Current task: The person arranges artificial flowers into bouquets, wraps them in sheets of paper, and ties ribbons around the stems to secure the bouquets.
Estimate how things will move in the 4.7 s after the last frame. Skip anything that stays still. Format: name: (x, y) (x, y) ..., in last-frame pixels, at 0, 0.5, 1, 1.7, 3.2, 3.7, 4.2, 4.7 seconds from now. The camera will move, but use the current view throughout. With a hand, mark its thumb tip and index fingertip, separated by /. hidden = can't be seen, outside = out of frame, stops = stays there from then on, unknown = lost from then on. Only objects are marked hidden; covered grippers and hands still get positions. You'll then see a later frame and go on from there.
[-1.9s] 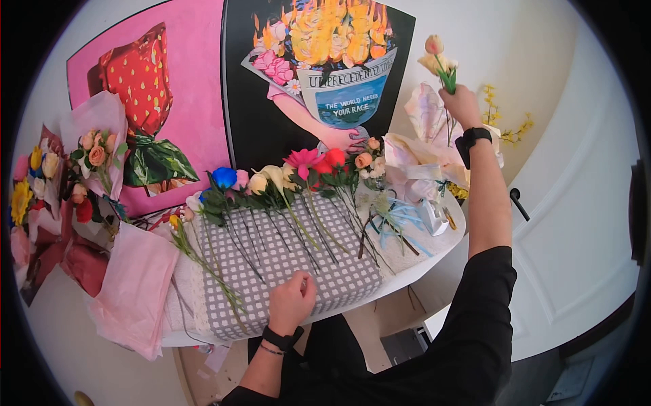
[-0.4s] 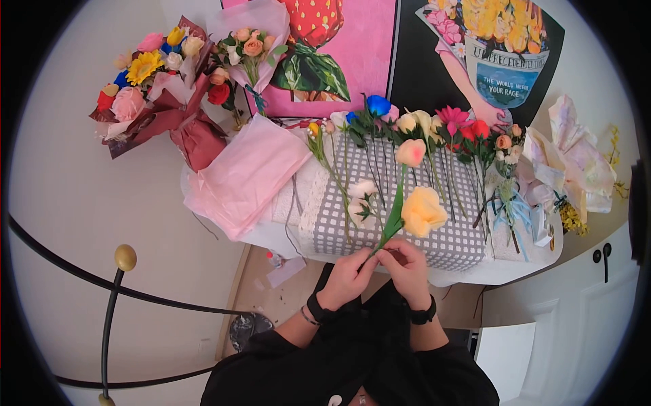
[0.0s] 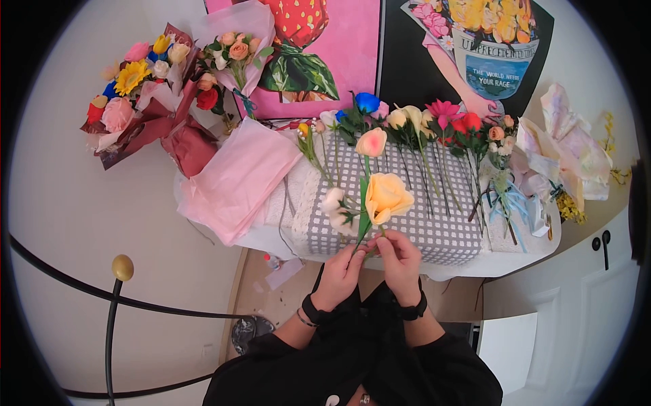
peach-pink tulip with green leaves: (365, 186) (363, 160) (328, 133) (327, 140) (332, 146) stops
cream-yellow rose: (386, 205) (335, 157) (302, 130) (322, 124) (415, 104) (417, 117) (428, 120) (428, 120)
pale blush two-bloom flower stem: (344, 215) (337, 190) (361, 177) (396, 158) (456, 220) (453, 214) (450, 209) (378, 189)
left hand: (361, 253)/(364, 250) (339, 225)/(340, 210) (326, 178)/(327, 163) (335, 164)/(336, 156) (420, 134)/(427, 138) (424, 164)/(418, 148) (434, 201)/(429, 211) (379, 194)/(392, 206)
right hand: (380, 240)/(376, 236) (354, 211)/(351, 210) (346, 151)/(342, 155) (406, 173)/(399, 175) (448, 243)/(444, 238) (445, 241)/(442, 235) (437, 237)/(437, 229) (437, 177)/(440, 179)

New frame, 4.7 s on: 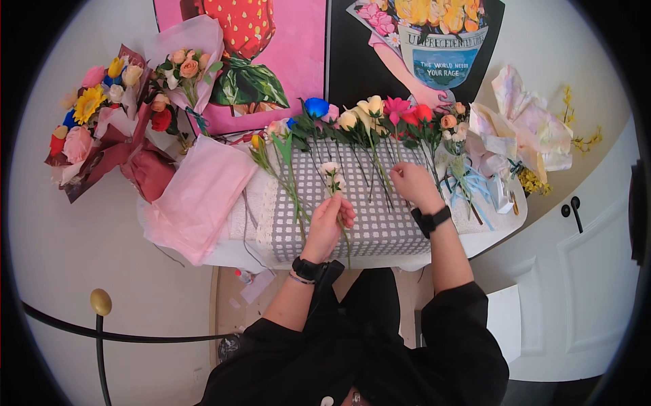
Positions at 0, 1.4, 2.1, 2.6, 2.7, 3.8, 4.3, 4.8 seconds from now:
cream-yellow rose: (376, 117) (355, 119) (310, 140) (363, 111) (361, 118) stops
pale blush two-bloom flower stem: (335, 191) (336, 193) (324, 171) (321, 186) (319, 190) (340, 191) (353, 195) (357, 196)
cream calla lily: (369, 135) (371, 126) (344, 151) (315, 180) (315, 180) (363, 120) (365, 124) (378, 120)
left hand: (336, 195)/(350, 205) (338, 197)/(350, 208) (328, 176)/(341, 176) (336, 190)/(346, 203) (337, 191)/(345, 203) (348, 203)/(362, 198) (358, 208)/(372, 206) (360, 211)/(373, 208)
right hand: (392, 171)/(395, 173) (379, 153)/(387, 155) (341, 194)/(339, 202) (379, 143)/(379, 141) (374, 150)/(380, 139) (386, 160)/(389, 160) (386, 160)/(390, 163) (392, 157)/(394, 161)

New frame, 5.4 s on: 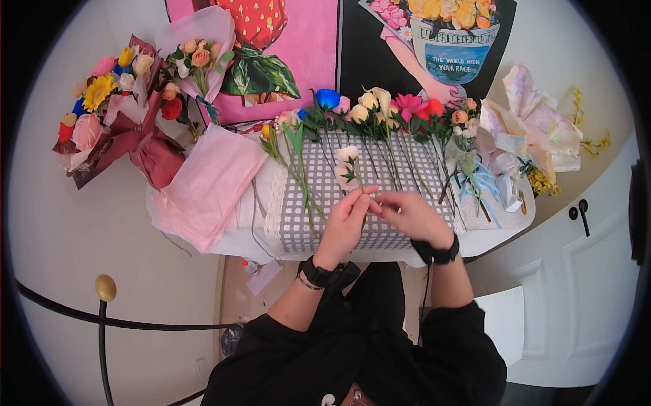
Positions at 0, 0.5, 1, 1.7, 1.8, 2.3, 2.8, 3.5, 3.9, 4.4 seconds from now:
pale blush two-bloom flower stem: (354, 177) (330, 196) (256, 195) (331, 185) (314, 196) (304, 184) (299, 177) (374, 255) (383, 212) (374, 203)
left hand: (365, 197)/(377, 190) (332, 216)/(342, 206) (272, 213)/(276, 194) (311, 226)/(319, 215) (318, 222)/(328, 214) (321, 208)/(326, 205) (325, 213)/(334, 208) (348, 244)/(346, 246) (355, 252)/(351, 255) (366, 255)/(361, 259)
right hand: (381, 211)/(377, 207) (352, 276)/(347, 278) (369, 248)/(365, 254) (375, 220)/(369, 215) (361, 234)/(358, 226) (349, 254)/(349, 249) (339, 263)/(340, 258) (358, 227)/(351, 222) (363, 227)/(356, 231) (370, 229)/(366, 234)

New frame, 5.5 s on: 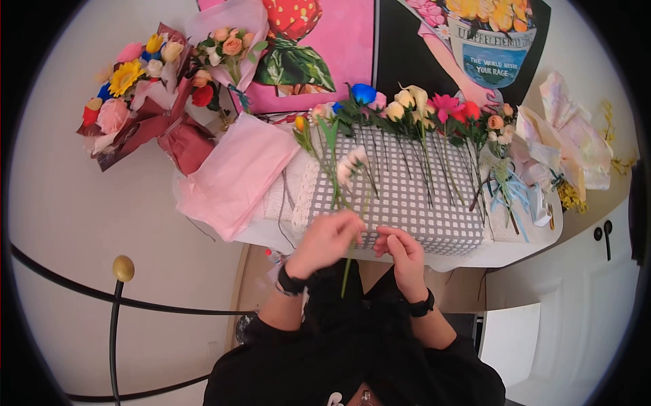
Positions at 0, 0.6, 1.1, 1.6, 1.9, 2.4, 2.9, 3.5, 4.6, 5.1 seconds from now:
pale blush two-bloom flower stem: (362, 186) (292, 132) (287, 124) (287, 118) (325, 111) (464, 217) (433, 217) (436, 217) (483, 219) (367, 216)
lily of the valley sprig: (307, 142) (307, 142) (307, 142) (307, 142) (307, 142) (307, 142) (303, 137) (316, 112) (455, 188) (397, 193)
left hand: (359, 223)/(360, 231) (324, 152)/(315, 155) (320, 142)/(315, 148) (314, 130)/(306, 138) (357, 144)/(348, 145) (363, 205)/(357, 207) (316, 153)/(311, 162) (309, 133)/(301, 128) (406, 265)/(406, 254) (406, 261)/(410, 251)
right hand: (390, 237)/(379, 229) (406, 243)/(397, 239) (407, 240)/(399, 237) (412, 246)/(404, 243) (414, 237)/(402, 236) (445, 225)/(426, 224) (431, 232)/(409, 228) (419, 234)/(402, 234) (442, 217)/(427, 218) (404, 234)/(401, 232)

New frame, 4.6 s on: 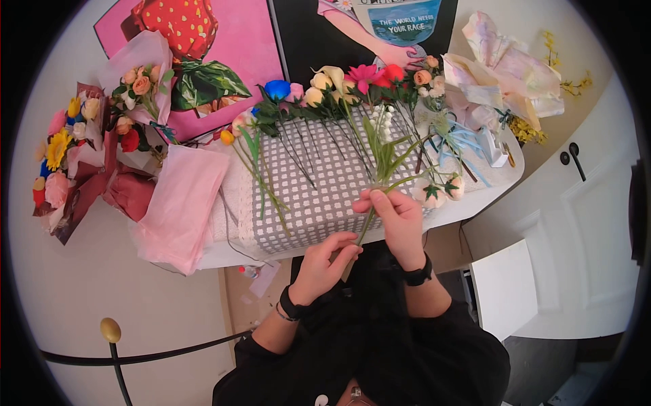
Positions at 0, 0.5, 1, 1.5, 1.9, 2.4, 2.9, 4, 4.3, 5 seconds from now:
pale blush two-bloom flower stem: (422, 181) (302, 212) (334, 240) (329, 264) (348, 270) (371, 194) (349, 164) (323, 146) (326, 146) (328, 140)
lily of the valley sprig: (382, 157) (322, 181) (315, 174) (318, 177) (316, 176) (289, 131) (283, 150) (268, 152) (265, 152) (283, 154)
wispy pale green filler sprig: (440, 126) (440, 126) (440, 126) (440, 126) (440, 126) (458, 119) (349, 209) (377, 185) (366, 182) (341, 183)
left hand: (356, 249)/(354, 238) (357, 245)/(359, 233) (352, 248)/(350, 232) (339, 242)/(338, 236) (332, 240)/(333, 236) (323, 202)/(329, 204) (315, 204)/(321, 208) (306, 201)/(313, 201) (310, 201)/(315, 200) (314, 206)/(316, 211)
right hand: (375, 191)/(361, 197) (342, 220)/(340, 219) (344, 222)/(337, 216) (446, 142)/(447, 141) (458, 150)/(463, 152) (447, 166)/(438, 167) (350, 242)/(343, 244) (373, 221)/(351, 218) (353, 227)/(337, 216) (345, 231)/(348, 206)

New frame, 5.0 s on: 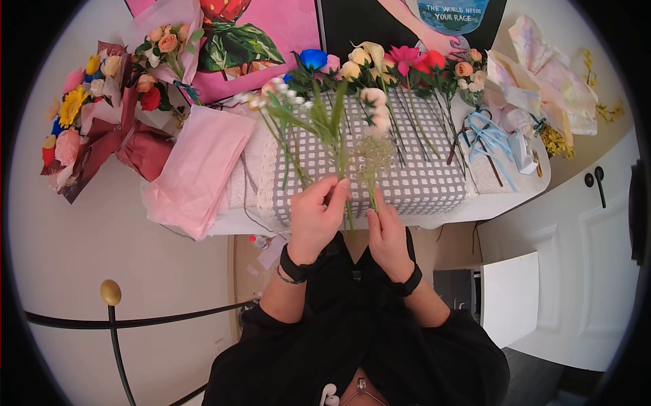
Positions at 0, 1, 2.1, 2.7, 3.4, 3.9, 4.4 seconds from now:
peach-pink tulip with green leaves: (282, 122) (282, 122) (282, 122) (282, 122) (276, 98) (351, 142) (366, 153)
pale blush two-bloom flower stem: (367, 115) (365, 140) (400, 170) (440, 130) (439, 124) (435, 114) (406, 132)
lily of the valley sprig: (320, 122) (313, 144) (336, 157) (404, 135) (399, 127) (393, 114) (335, 122)
wispy pale green filler sprig: (372, 162) (345, 174) (364, 189) (435, 158) (436, 151) (427, 143) (406, 173)
left hand: (344, 183)/(345, 188) (355, 205)/(351, 208) (369, 217)/(367, 215) (294, 152)/(285, 158) (289, 143)/(287, 149) (353, 209)/(350, 206) (365, 214)/(363, 211)
right hand: (371, 213)/(377, 187) (365, 221)/(372, 187) (365, 222)/(358, 213) (389, 207)/(381, 217) (389, 201)/(378, 210) (371, 192)/(352, 197) (364, 203)/(351, 203)

